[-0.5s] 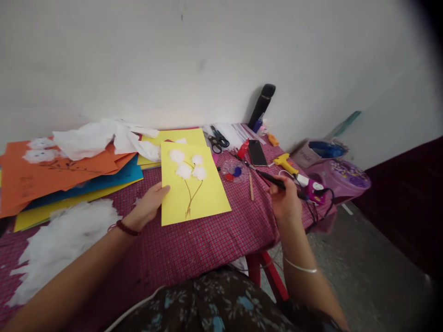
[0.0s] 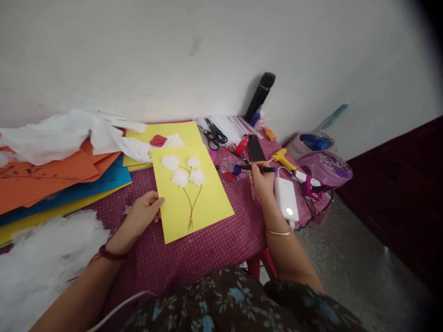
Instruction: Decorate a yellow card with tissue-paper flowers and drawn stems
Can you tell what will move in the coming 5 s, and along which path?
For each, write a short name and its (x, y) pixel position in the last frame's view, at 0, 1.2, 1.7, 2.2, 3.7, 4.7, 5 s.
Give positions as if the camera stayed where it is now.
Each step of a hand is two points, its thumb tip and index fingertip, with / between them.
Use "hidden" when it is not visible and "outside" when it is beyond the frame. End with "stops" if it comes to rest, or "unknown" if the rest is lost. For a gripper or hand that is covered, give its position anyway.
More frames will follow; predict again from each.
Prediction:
black brush pen with blue end: (258, 168) (252, 168) (258, 167) (261, 168) (199, 161) (198, 163) (204, 157)
left hand: (169, 200)/(164, 202) (160, 199)/(157, 204) (159, 199)/(158, 204) (159, 199)/(159, 204) (169, 204)/(171, 203) stops
right hand: (253, 163)/(252, 166) (247, 168)/(247, 166) (262, 161)/(258, 165) (260, 163)/(257, 166) (196, 160)/(197, 159) (195, 164)/(194, 163) (204, 156)/(203, 155)

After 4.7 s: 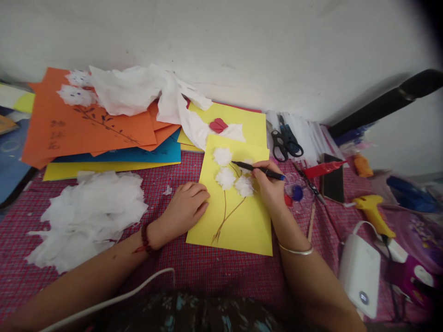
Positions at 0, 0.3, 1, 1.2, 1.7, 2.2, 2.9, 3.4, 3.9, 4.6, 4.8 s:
black brush pen with blue end: (259, 171) (272, 167) (339, 214) (334, 215) (267, 178) (259, 176) (266, 179) (360, 212) (316, 196) (269, 179) (267, 178)
right hand: (255, 170)/(254, 168) (272, 166)/(271, 165) (335, 210)/(334, 211) (330, 211)/(328, 210) (264, 174)/(265, 174) (257, 174)/(258, 174) (264, 176)/(265, 178) (367, 207)/(360, 210) unknown

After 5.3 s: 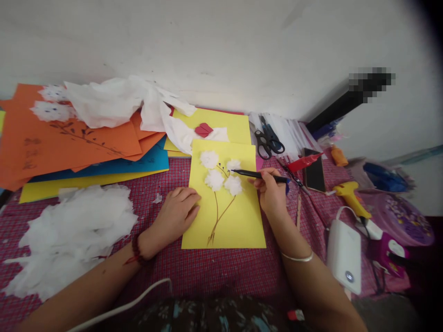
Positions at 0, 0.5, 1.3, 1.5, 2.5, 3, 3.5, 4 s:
black brush pen with blue end: (260, 175) (347, 203) (316, 199) (319, 199) (253, 174) (255, 173) (329, 195) (314, 199)
right hand: (262, 172)/(263, 174) (346, 197)/(340, 199) (308, 193)/(308, 195) (309, 193)/(308, 195) (250, 171)/(252, 171) (253, 170)/(253, 171) (325, 189)/(322, 189) (305, 195)/(305, 193)

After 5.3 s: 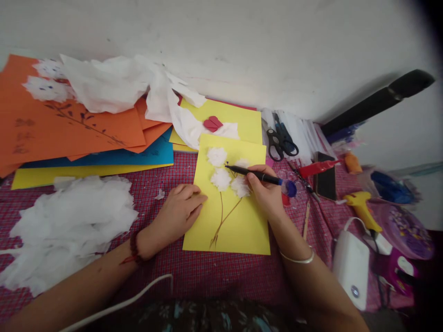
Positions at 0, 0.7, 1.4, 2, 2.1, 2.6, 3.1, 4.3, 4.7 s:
black brush pen with blue end: (255, 174) (264, 176) (270, 177) (263, 180) (272, 178) (345, 209) (320, 199) (294, 193) (281, 181)
right hand: (248, 174)/(250, 170) (259, 174)/(260, 172) (262, 174)/(262, 174) (255, 179)/(257, 178) (266, 176)/(268, 176) (340, 199)/(341, 203) (317, 196)/(318, 194) (288, 190)/(286, 187) (274, 179)/(274, 176)

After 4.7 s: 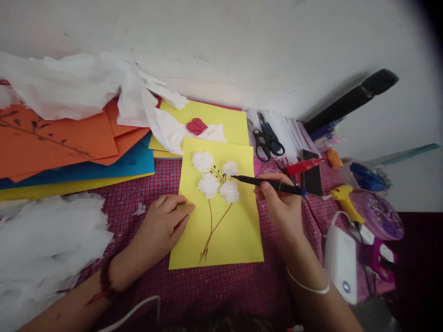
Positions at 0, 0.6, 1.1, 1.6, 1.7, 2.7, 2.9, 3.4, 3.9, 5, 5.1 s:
black brush pen with blue end: (269, 184) (256, 178) (247, 180) (262, 188) (262, 188) (318, 185) (343, 201) (316, 206) (313, 207) (263, 232) (260, 231)
right hand: (262, 183)/(261, 180) (253, 182)/(255, 172) (243, 185)/(244, 175) (256, 186)/(256, 183) (255, 186)/(256, 184) (308, 183)/(308, 178) (339, 199)/(341, 197) (312, 202)/(313, 202) (310, 203)/(312, 203) (254, 229)/(256, 224) (252, 230)/(253, 224)

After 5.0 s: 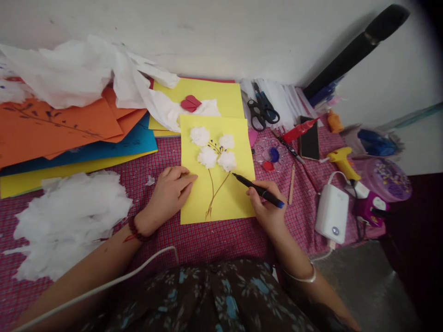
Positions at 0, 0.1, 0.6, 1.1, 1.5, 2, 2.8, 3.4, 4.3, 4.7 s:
black brush pen with blue end: (258, 190) (256, 190) (303, 178) (302, 162) (298, 159) (271, 188) (270, 180) (305, 159) (315, 166) (260, 187)
right hand: (250, 189)/(251, 184) (248, 190)/(249, 185) (298, 176)/(301, 174) (297, 159)/(297, 157) (291, 157)/(292, 153) (267, 184)/(268, 183) (271, 176)/(270, 179) (304, 156)/(307, 155) (309, 163)/(310, 163) (254, 187)/(251, 183)

